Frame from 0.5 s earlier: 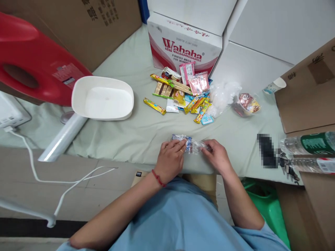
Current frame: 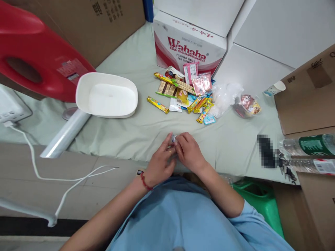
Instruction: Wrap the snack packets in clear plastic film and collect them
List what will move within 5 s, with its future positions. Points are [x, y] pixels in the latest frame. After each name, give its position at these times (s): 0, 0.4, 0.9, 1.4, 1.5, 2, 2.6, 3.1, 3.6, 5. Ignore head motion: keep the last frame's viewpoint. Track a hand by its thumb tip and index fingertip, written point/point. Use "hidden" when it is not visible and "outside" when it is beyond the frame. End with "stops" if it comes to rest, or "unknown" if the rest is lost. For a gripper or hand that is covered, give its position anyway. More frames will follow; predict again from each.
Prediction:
blue and brown snack packet in clear film: [174, 141] [183, 136] [220, 115] [255, 97] stops
clear plastic film sheet: hidden hidden hidden hidden hidden [218, 105] [195, 140] [192, 139] [197, 144] [194, 142]
left hand: [172, 157]/[179, 151] [154, 147]/[158, 145] [159, 149]/[163, 145] [159, 150]/[164, 145] [159, 150]/[164, 145] [159, 150]/[164, 146] [191, 147]/[191, 143] [186, 142]/[183, 144] [182, 142]/[179, 146] [185, 144]/[183, 149]
right hand: [176, 143]/[173, 141] [187, 139]/[183, 133] unknown

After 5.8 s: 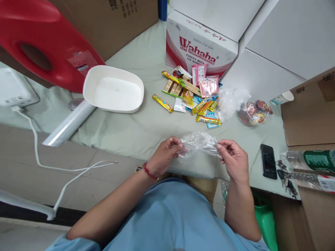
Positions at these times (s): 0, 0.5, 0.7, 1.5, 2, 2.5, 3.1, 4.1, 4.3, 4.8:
clear plastic film sheet: [199, 144] [198, 142] [192, 142] [184, 146] [190, 153] [186, 146] [194, 160] [188, 148] [188, 148] [184, 151]
left hand: [187, 145]/[180, 146] [179, 137]/[171, 140] [177, 138]/[171, 141] [183, 142]/[178, 132] [173, 145]/[171, 138] [175, 145]/[171, 146] [183, 150]/[180, 144] [163, 127]/[158, 123] [167, 139]/[171, 137] [169, 143]/[174, 137]
right hand: [217, 145]/[217, 143] [238, 143]/[234, 133] [215, 142]/[215, 139] [196, 147]/[191, 136] [220, 142]/[216, 143] [210, 145]/[206, 149] [186, 146]/[189, 152] [211, 142]/[214, 146] [212, 144]/[213, 149] [199, 142]/[196, 137]

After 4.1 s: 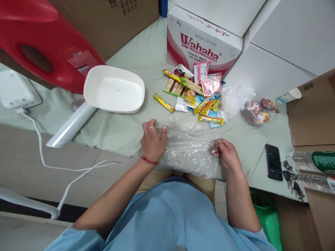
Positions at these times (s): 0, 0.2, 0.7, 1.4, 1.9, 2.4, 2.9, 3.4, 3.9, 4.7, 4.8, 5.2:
clear plastic film sheet: [191, 149] [190, 148] [186, 152] [188, 149] [188, 149] [188, 149] [188, 149] [188, 149] [188, 149] [188, 149] [188, 148] [191, 140]
light pink snack packet: [211, 85] [211, 85] [211, 85] [211, 85] [215, 84] [202, 110] [185, 145] [185, 145] [197, 145] [189, 147] stops
left hand: [164, 128]/[159, 124] [169, 139]/[172, 137] [171, 143]/[176, 137] [168, 142]/[172, 136] [168, 142]/[172, 136] [167, 142]/[171, 136] [167, 143]/[173, 135] [168, 142]/[172, 135] [167, 147]/[171, 138] [152, 163]/[166, 160] [156, 161]/[165, 159] [167, 134]/[161, 140]
right hand: [214, 142]/[217, 146] [215, 144]/[216, 149] [201, 143]/[198, 137] [217, 98]/[216, 100] [211, 85]/[215, 86] unknown

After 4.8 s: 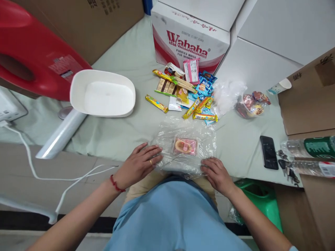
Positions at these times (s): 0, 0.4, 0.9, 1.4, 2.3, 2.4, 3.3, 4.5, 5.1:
clear plastic film sheet: [184, 147] [187, 138] [183, 138] [171, 139] [179, 145] [183, 145] [187, 143] [246, 120] [259, 105]
light pink snack packet: [185, 146] [185, 146] [187, 146] [183, 143] [182, 143] [182, 143] [185, 142] [244, 121] [258, 105]
left hand: [153, 163]/[163, 160] [162, 135]/[157, 141] [174, 152]/[181, 146] [181, 153]/[187, 147] [166, 144]/[164, 145] [170, 143]/[168, 144] [181, 156]/[188, 142] [157, 147]/[162, 144] [156, 146]/[160, 143]
right hand: [207, 173]/[199, 170] [212, 146]/[213, 151] [195, 129]/[194, 124] [187, 141]/[180, 138] [186, 152]/[175, 149] [185, 152]/[174, 148] [203, 142]/[204, 144] [253, 122]/[256, 115] [266, 115]/[266, 110]

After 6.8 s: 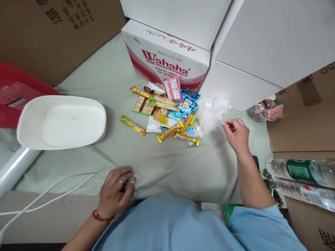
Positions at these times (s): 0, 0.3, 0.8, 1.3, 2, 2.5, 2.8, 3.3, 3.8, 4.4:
clear plastic film sheet: [208, 123] [207, 124] [201, 157] [182, 155] [180, 160] [171, 158] [159, 163] [172, 154] [187, 155] [203, 154]
left hand: [132, 180]/[135, 177] [131, 181]/[133, 180] [175, 171]/[174, 158] [174, 157]/[172, 159] [174, 165]/[174, 165] [152, 157]/[153, 155] [128, 151]/[129, 148] [182, 192]/[176, 175] [178, 185]/[173, 170] [193, 169]/[183, 147]
right hand: [224, 124]/[225, 125] [215, 127]/[216, 131] [211, 155]/[212, 158] [200, 159]/[202, 161] [183, 157]/[184, 157] [194, 154]/[197, 156] [196, 153]/[198, 151] [194, 153]/[198, 153] [207, 157]/[212, 155] [209, 164]/[212, 156]

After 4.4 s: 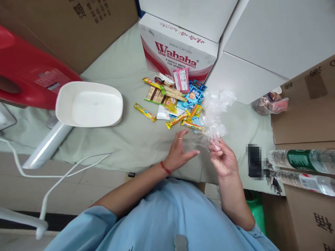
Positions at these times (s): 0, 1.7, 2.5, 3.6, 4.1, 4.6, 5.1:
clear plastic film sheet: [208, 135] [158, 148] [174, 159] [173, 153] stops
pink snack packet with white label: [181, 79] [181, 79] [181, 79] [181, 79] [181, 79] [191, 89] [170, 150]
right hand: [214, 143]/[217, 138] [180, 156]/[171, 160] [204, 174]/[193, 176] [188, 162]/[183, 151] [193, 97]/[196, 94] [189, 94]/[192, 90] [173, 150]/[169, 138]

